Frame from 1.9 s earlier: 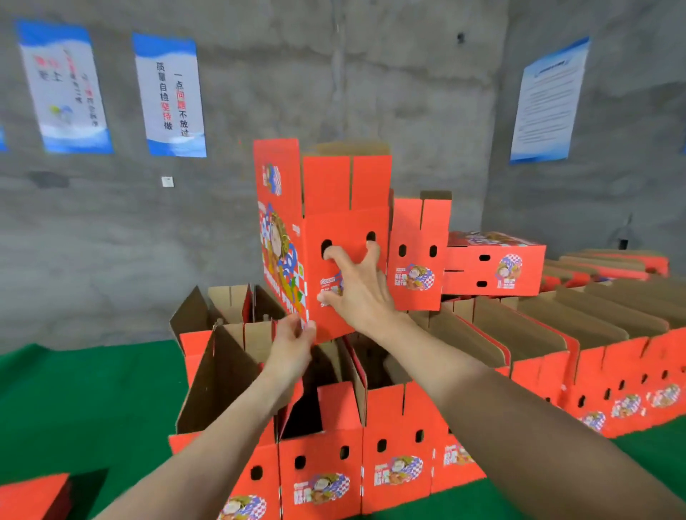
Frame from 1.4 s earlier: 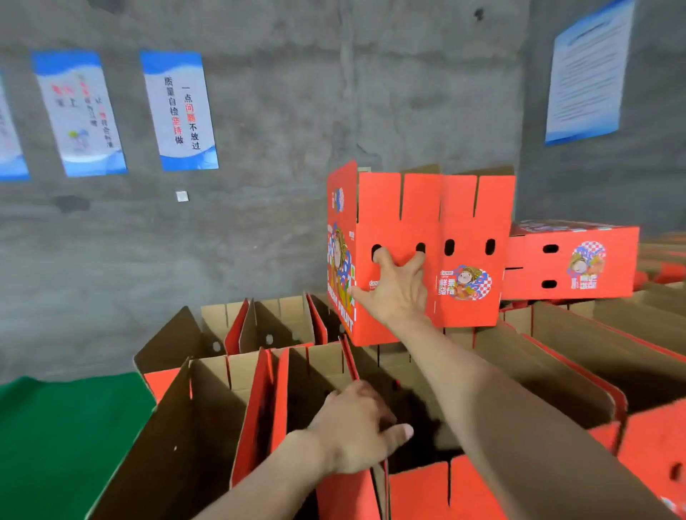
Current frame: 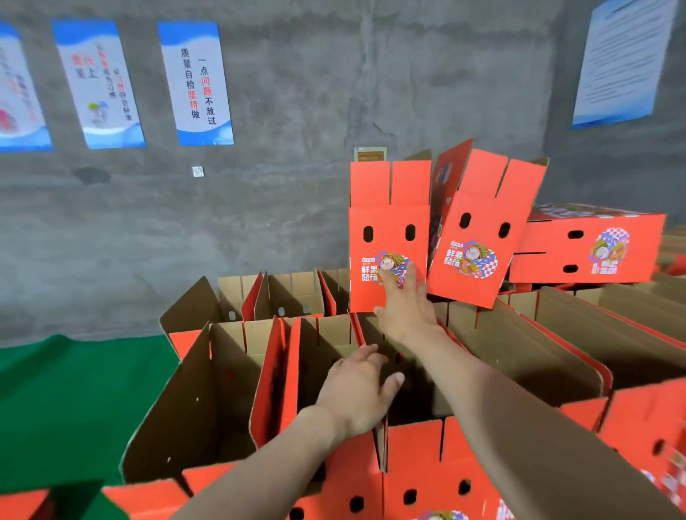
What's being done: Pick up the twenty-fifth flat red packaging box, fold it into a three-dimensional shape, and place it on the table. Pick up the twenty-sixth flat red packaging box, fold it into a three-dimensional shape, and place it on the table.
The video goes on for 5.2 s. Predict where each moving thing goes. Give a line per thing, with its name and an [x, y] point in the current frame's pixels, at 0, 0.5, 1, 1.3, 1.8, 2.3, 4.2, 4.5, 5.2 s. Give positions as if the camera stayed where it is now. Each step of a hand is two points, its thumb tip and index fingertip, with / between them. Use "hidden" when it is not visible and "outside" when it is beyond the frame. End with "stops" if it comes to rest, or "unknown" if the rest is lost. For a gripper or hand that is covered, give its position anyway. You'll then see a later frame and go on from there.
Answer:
red fruit packaging box: [21, 506] [21, 506] outside outside outside outside outside outside outside
left hand: [398, 370]/[386, 351] [129, 437]/[159, 428] outside outside outside unknown
right hand: [378, 306]/[382, 267] [334, 312]/[349, 287] outside outside outside outside unknown

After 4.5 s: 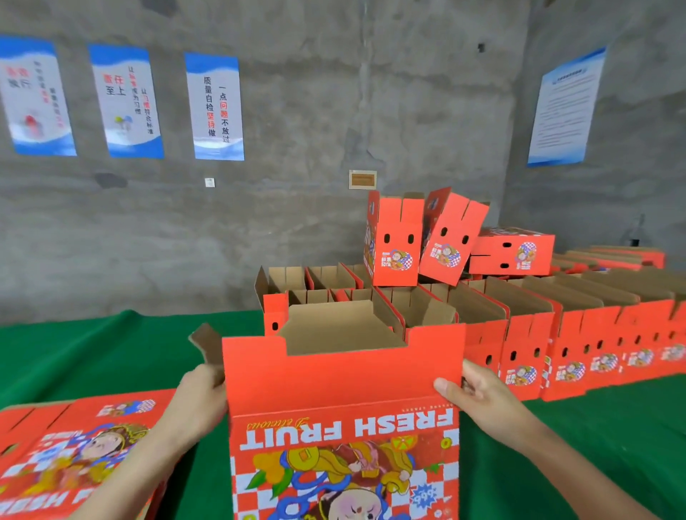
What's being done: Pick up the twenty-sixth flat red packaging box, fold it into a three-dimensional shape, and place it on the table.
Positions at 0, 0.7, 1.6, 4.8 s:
red fruit packaging box: [345, 420] [327, 451] [334, 447] [299, 323]
left hand: [229, 381]/[233, 398] [250, 424]/[234, 375] [275, 376]/[285, 358] [141, 244]/[198, 260]
right hand: [437, 377]/[420, 370] [405, 404]/[417, 359] [418, 402]/[365, 347] [412, 288]/[394, 287]

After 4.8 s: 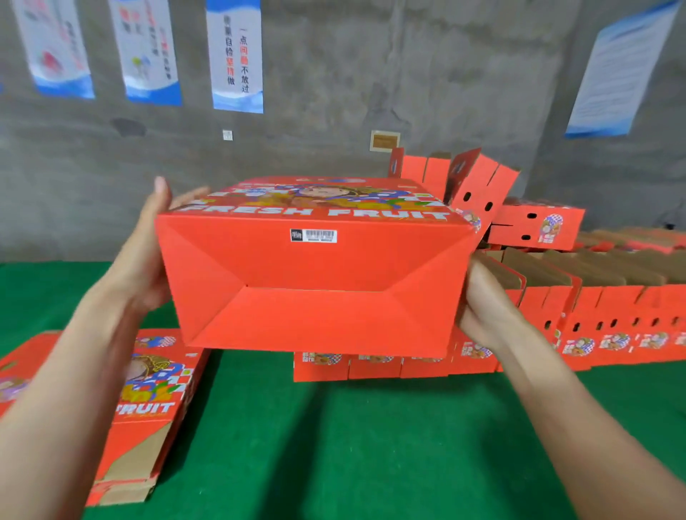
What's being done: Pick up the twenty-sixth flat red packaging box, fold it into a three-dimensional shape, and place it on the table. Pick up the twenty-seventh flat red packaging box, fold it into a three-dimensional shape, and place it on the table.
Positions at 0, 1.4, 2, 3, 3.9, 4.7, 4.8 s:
red fruit packaging box: [318, 263] [335, 182] [377, 208] [381, 201] stops
red fruit packaging box: [134, 402] [134, 402] [134, 402] [134, 402] [63, 375] [9, 317] [7, 303]
left hand: [166, 173]/[220, 196] [289, 226]/[311, 233] [361, 242]/[360, 229] [367, 272]/[367, 262] [103, 384]/[85, 373] [66, 366]/[98, 352] [77, 348]/[110, 331]
right hand: [433, 240]/[414, 238] [346, 237]/[324, 195] [377, 227]/[368, 199] [363, 254]/[358, 233] [192, 350]/[184, 346] [202, 328]/[205, 334] [212, 319]/[220, 321]

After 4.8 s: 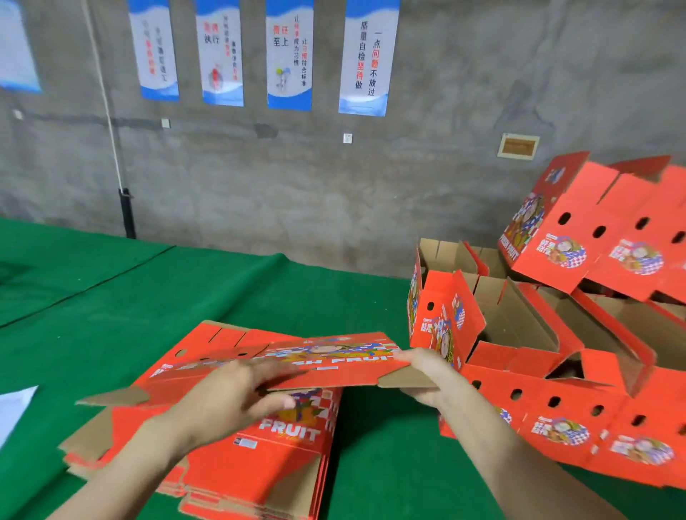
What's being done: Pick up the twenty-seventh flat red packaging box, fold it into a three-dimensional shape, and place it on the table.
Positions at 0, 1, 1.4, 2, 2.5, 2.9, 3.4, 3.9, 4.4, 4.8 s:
red fruit packaging box: [279, 365] [427, 426] [484, 466] [522, 482] [518, 501] [507, 503] [512, 492] [504, 492] [505, 501] [506, 516]
left hand: [296, 396]/[305, 365] [557, 328]/[517, 327] [501, 390]/[505, 404] [460, 440]/[482, 445] [444, 424]/[421, 400] [489, 461]/[442, 404] [531, 483]/[548, 379] [505, 417]/[522, 365] [512, 438]/[539, 386] [553, 471]/[512, 433]
right hand: [389, 359]/[396, 362] [529, 411]/[547, 393] outside outside outside outside [628, 495]/[613, 409] outside outside outside/[671, 441]

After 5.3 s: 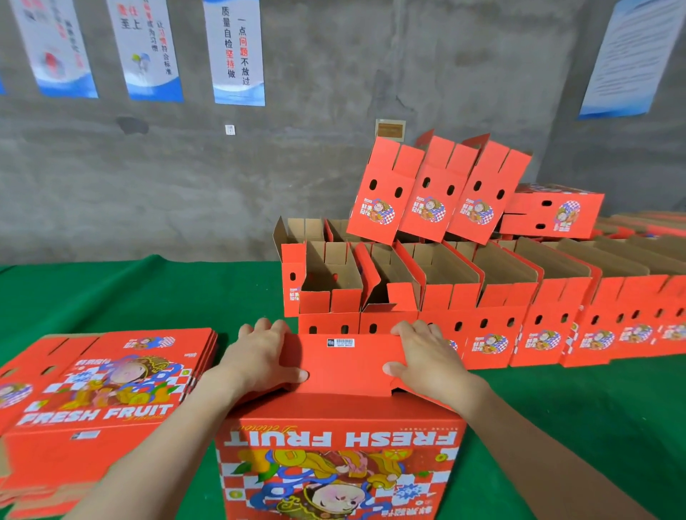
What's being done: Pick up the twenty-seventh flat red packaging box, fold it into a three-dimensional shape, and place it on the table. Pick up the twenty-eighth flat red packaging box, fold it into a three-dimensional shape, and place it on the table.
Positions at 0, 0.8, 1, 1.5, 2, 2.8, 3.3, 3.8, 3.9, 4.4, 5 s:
red fruit packaging box: [339, 429] [336, 409] [326, 325] [336, 249] [332, 175] [333, 189] [332, 188] stops
red fruit packaging box: [96, 402] [96, 402] [96, 402] [96, 402] [96, 402] [96, 402] [96, 402] [96, 402] [96, 402] [58, 380] [30, 425]
right hand: [382, 359]/[391, 326] [435, 379]/[432, 399] [434, 314]/[425, 339] [410, 320]/[430, 264] [326, 253]/[342, 212] [321, 203]/[321, 185] [325, 214]/[315, 182] [308, 226]/[306, 198] [296, 229]/[294, 208] [207, 350]/[201, 342] [225, 420]/[221, 429]

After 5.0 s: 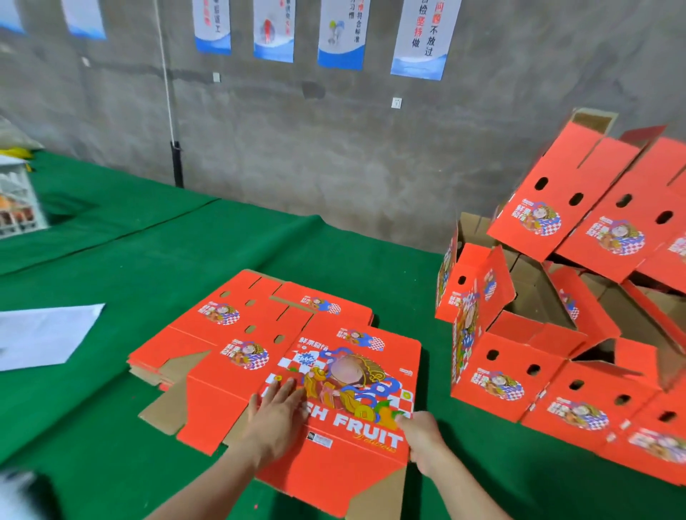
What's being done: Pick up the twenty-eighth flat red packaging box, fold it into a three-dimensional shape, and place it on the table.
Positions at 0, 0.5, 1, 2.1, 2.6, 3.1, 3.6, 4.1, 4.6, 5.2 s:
red fruit packaging box: [300, 386] [357, 308] [415, 327] [523, 383] [524, 434] [518, 440] [508, 466] [512, 473] [509, 475] [502, 475]
left hand: [306, 403]/[304, 384] [353, 289]/[342, 311] [506, 275]/[503, 262] [618, 263]/[590, 301] unknown
right hand: [395, 419]/[389, 426] [492, 352]/[483, 341] [659, 346]/outside outside outside outside outside outside outside/[682, 419] outside

